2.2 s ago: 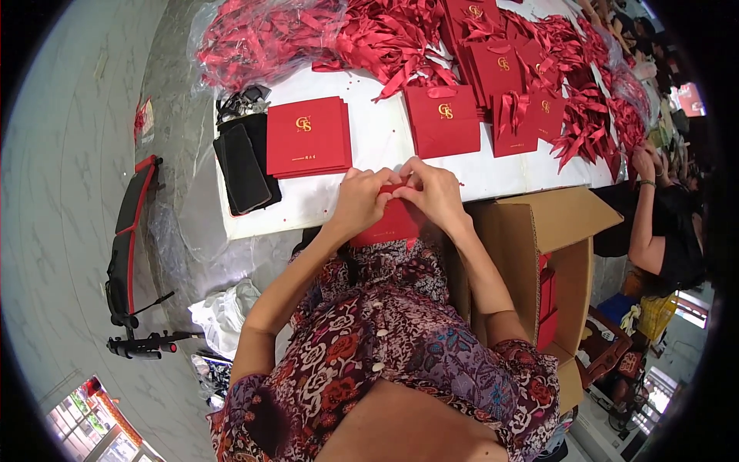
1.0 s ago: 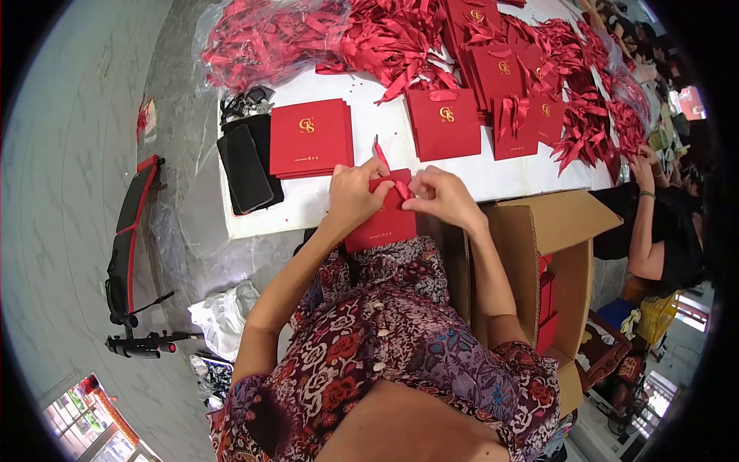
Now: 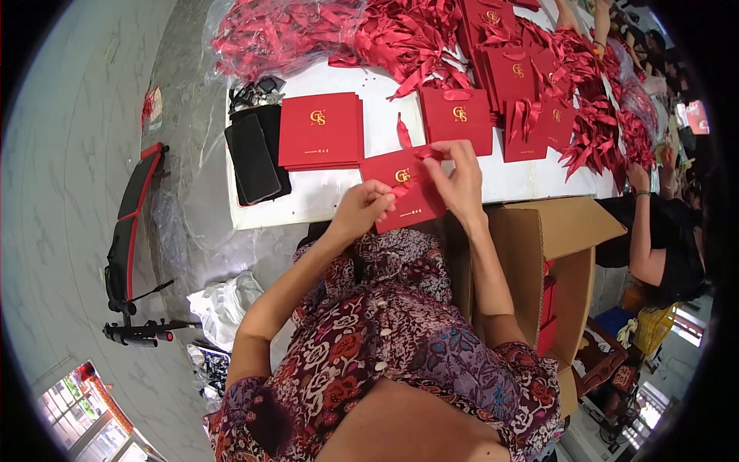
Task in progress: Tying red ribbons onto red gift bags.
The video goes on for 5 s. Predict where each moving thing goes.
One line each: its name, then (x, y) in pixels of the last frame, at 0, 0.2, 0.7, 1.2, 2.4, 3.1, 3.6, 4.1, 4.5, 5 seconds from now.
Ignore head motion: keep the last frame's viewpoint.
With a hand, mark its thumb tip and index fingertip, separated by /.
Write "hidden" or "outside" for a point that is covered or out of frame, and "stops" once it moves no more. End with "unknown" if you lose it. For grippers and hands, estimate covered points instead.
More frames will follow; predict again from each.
red gift bag with gold logo: (403, 188) (404, 191) (405, 190) (412, 195) (401, 204) (403, 223) (412, 220) (411, 213) (408, 211) (394, 187)
red satin ribbon: (420, 158) (425, 158) (432, 158) (436, 161) (420, 211) (406, 212) (407, 206) (406, 201) (414, 205) (415, 174)
left hand: (392, 197)/(392, 195) (389, 188)/(390, 183) (394, 201)/(382, 171) (398, 194)/(391, 161) (398, 197)/(396, 190) (397, 186)/(384, 179) (399, 169)/(392, 159) (404, 167)/(408, 165) (408, 172)/(406, 161) (393, 230)/(388, 177)
right hand: (429, 161)/(434, 150) (390, 198)/(389, 178) (401, 175)/(409, 176) (405, 175)/(413, 178) (395, 179)/(392, 181) (416, 168)/(430, 173) (412, 164)/(414, 161) (415, 173)/(414, 163) (418, 155)/(413, 151) (446, 119)/(438, 115)

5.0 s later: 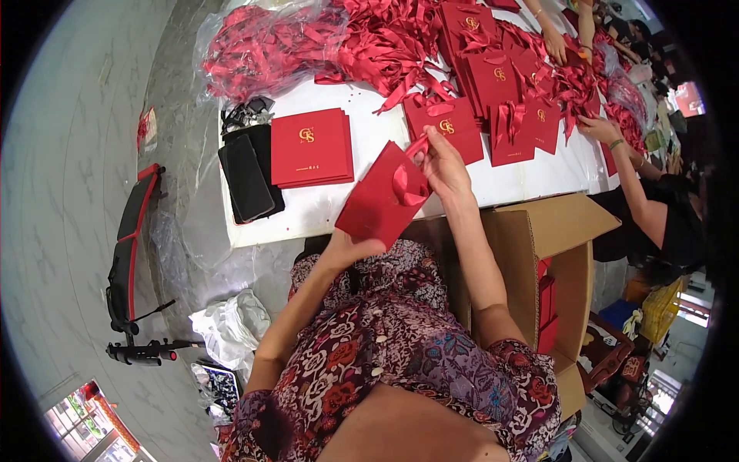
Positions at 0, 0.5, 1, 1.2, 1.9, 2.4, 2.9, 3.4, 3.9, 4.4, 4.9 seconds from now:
red gift bag with gold logo: (383, 199) (371, 219) (392, 205) (395, 206) (396, 209) (397, 213) (392, 216) (386, 217) (399, 216) (395, 204) (403, 203)
red satin ribbon: (404, 185) (403, 148) (390, 152) (388, 153) (386, 154) (385, 162) (378, 162) (393, 164) (389, 167) (389, 144) (393, 145)
red satin ribbon: hidden hidden (388, 105) (387, 107) (450, 251) (417, 186) (407, 185) (419, 209) (418, 188) (416, 175) (416, 180)
left hand: (384, 241)/(377, 189) (379, 227)/(379, 189) (402, 240)/(406, 201) (402, 212)/(399, 178) (400, 198)/(395, 170) (403, 197)/(405, 178) (398, 197)/(400, 180) (405, 203)/(410, 197) (412, 198)/(405, 190) (402, 177)/(396, 167) (401, 203)/(404, 201)
right hand: (432, 129)/(424, 126) (410, 99)/(407, 97) (389, 106)/(387, 101) (392, 110)/(393, 105) (432, 200)/(428, 194) (415, 188)/(420, 188) (406, 187)/(411, 183) (414, 194)/(412, 194) (423, 150)/(421, 150) (415, 185)/(425, 195) (422, 154)/(425, 161)

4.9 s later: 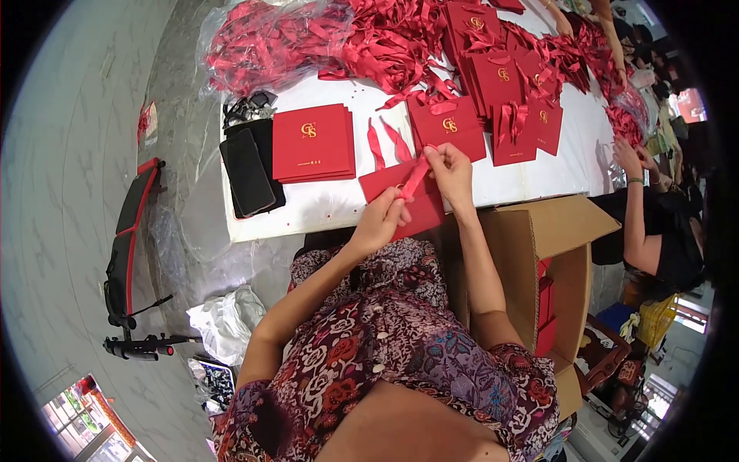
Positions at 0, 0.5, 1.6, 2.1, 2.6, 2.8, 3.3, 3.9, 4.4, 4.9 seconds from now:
red gift bag with gold logo: (402, 200) (401, 200) (403, 199) (394, 212) (395, 217) (405, 224) (405, 226) (407, 224) (410, 218) (427, 213)
red satin ribbon: (393, 142) (395, 145) (387, 148) (386, 157) (374, 157) hidden hidden hidden hidden (400, 166)
red satin ribbon: (415, 178) (420, 170) (422, 172) (398, 213) (408, 213) (402, 211) (403, 211) (404, 209) (409, 212) (426, 178)
left hand: (399, 200)/(403, 199) (384, 193)/(382, 188) (377, 187)/(373, 180) (383, 193)/(379, 186) (388, 198)/(382, 195) (390, 191)/(378, 188) (390, 178)/(383, 173) (386, 173)/(379, 170) (395, 175)/(392, 167) (394, 216)/(384, 182)
right hand: (421, 151)/(424, 159) (384, 206)/(385, 192) (386, 190)/(393, 188) (393, 179)/(394, 177) (384, 174)/(382, 176) (389, 158)/(386, 160) (398, 166)/(408, 166) (406, 165)/(409, 159) (401, 166)/(400, 165) (427, 131)/(421, 132)

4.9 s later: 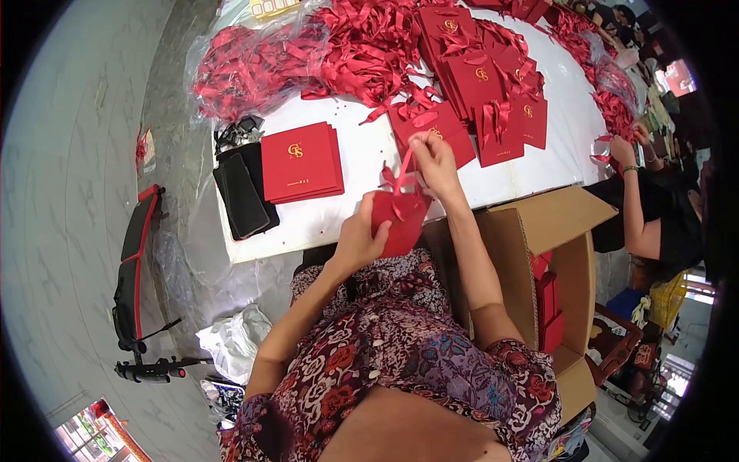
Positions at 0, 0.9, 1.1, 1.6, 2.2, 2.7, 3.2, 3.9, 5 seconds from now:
red gift bag with gold logo: (398, 223) (426, 139) (429, 138) (428, 161) stops
red gift bag with gold logo: (298, 161) (298, 161) (298, 161) (302, 163) (321, 181) (329, 189) (349, 216) (356, 223) (351, 230)
red satin ribbon: (401, 188) (418, 107) (420, 109) (419, 133) stops
red satin ribbon: hidden hidden hidden (378, 112) (366, 124) (396, 161) (391, 164) (382, 156) (381, 160)
left hand: (386, 226)/(373, 194) (363, 175)/(349, 151) (342, 180)/(333, 154) (331, 195)/(320, 163) (336, 179)/(311, 141) (340, 178)/(321, 155) (340, 193)/(334, 182) (360, 198)/(356, 189) (360, 210)/(363, 202)
right hand: (411, 139)/(406, 141) (450, 148)/(448, 141) (450, 146)/(461, 136) (377, 131)/(374, 121) (371, 130)/(367, 123) (415, 192)/(412, 186) (386, 218)/(384, 215) (373, 196)/(378, 194) (375, 205)/(377, 199)

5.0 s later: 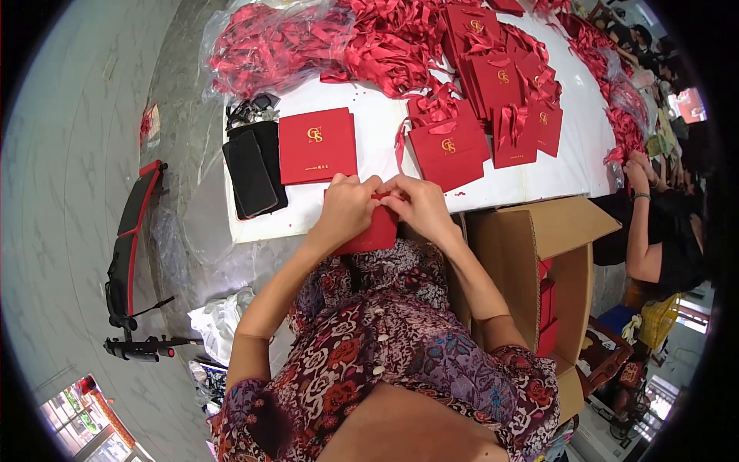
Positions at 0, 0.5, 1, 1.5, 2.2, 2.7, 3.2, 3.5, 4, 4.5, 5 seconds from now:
red gift bag with gold logo: (363, 218) (356, 214) (365, 224) (373, 221) (376, 211) (384, 213) (391, 220) stops
red satin ribbon: (400, 150) (398, 173) (399, 212) (404, 189) (391, 177) (397, 183) (400, 174) (399, 174) (400, 176) (398, 177) (389, 212)
left hand: (373, 198)/(377, 191) (384, 206)/(386, 200) (379, 205)/(373, 197) (387, 194)/(381, 188) (388, 179)/(394, 181) (378, 196)/(373, 182) (376, 220)/(363, 183) (380, 221)/(374, 187) (381, 223)/(379, 190) (372, 210)/(372, 194) (377, 200)/(373, 192)
right hand: (389, 195)/(392, 189) (387, 200)/(389, 205) (408, 161)/(406, 158) (423, 184)/(420, 175) (384, 232)/(393, 230) (402, 174)/(394, 171) (385, 198)/(391, 194) (388, 199)/(393, 197) (388, 201)/(395, 200) (385, 204)/(392, 204) (385, 199)/(385, 202)

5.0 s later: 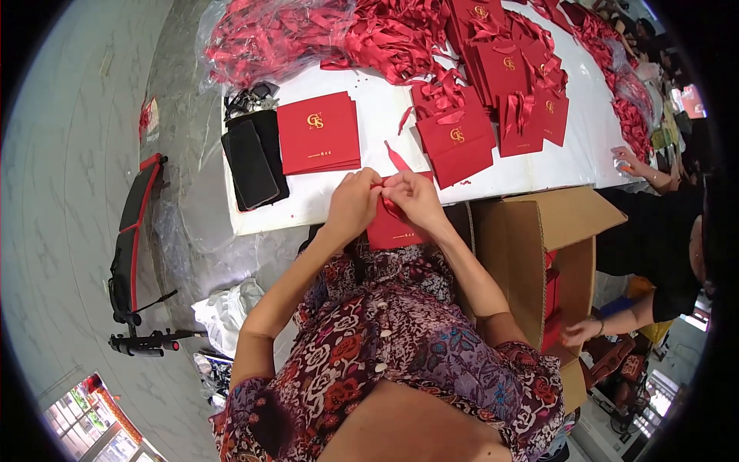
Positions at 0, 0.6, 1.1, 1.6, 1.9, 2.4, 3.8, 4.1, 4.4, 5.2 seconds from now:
red gift bag with gold logo: (397, 211) (390, 214) (386, 223) (386, 228) (388, 227) (389, 220) (357, 168) (357, 168) (356, 169) (362, 172)
red satin ribbon: (391, 202) (401, 226) (394, 214) (395, 213) (397, 214) (400, 211) (355, 117) (355, 116) (355, 115) (363, 114)
red satin ribbon: hidden hidden hidden hidden hidden hidden (398, 76) (404, 94) (400, 127) (405, 118)
left hand: (379, 190)/(375, 182) (383, 202)/(380, 197) (377, 190)/(366, 189) (387, 175)/(376, 170) (387, 171)/(381, 168) (369, 211)/(363, 189) (375, 209)/(372, 170) (376, 175)/(370, 154) (373, 156)/(378, 160) (365, 157)/(357, 132)
right hand: (387, 189)/(387, 191) (386, 191)/(383, 192) (396, 159)/(407, 161) (394, 166)/(403, 164) (395, 168)/(394, 165) (401, 165)/(400, 168) (389, 86)/(390, 84) (387, 125)/(385, 118) (392, 165)/(387, 152) (382, 153)/(386, 151)

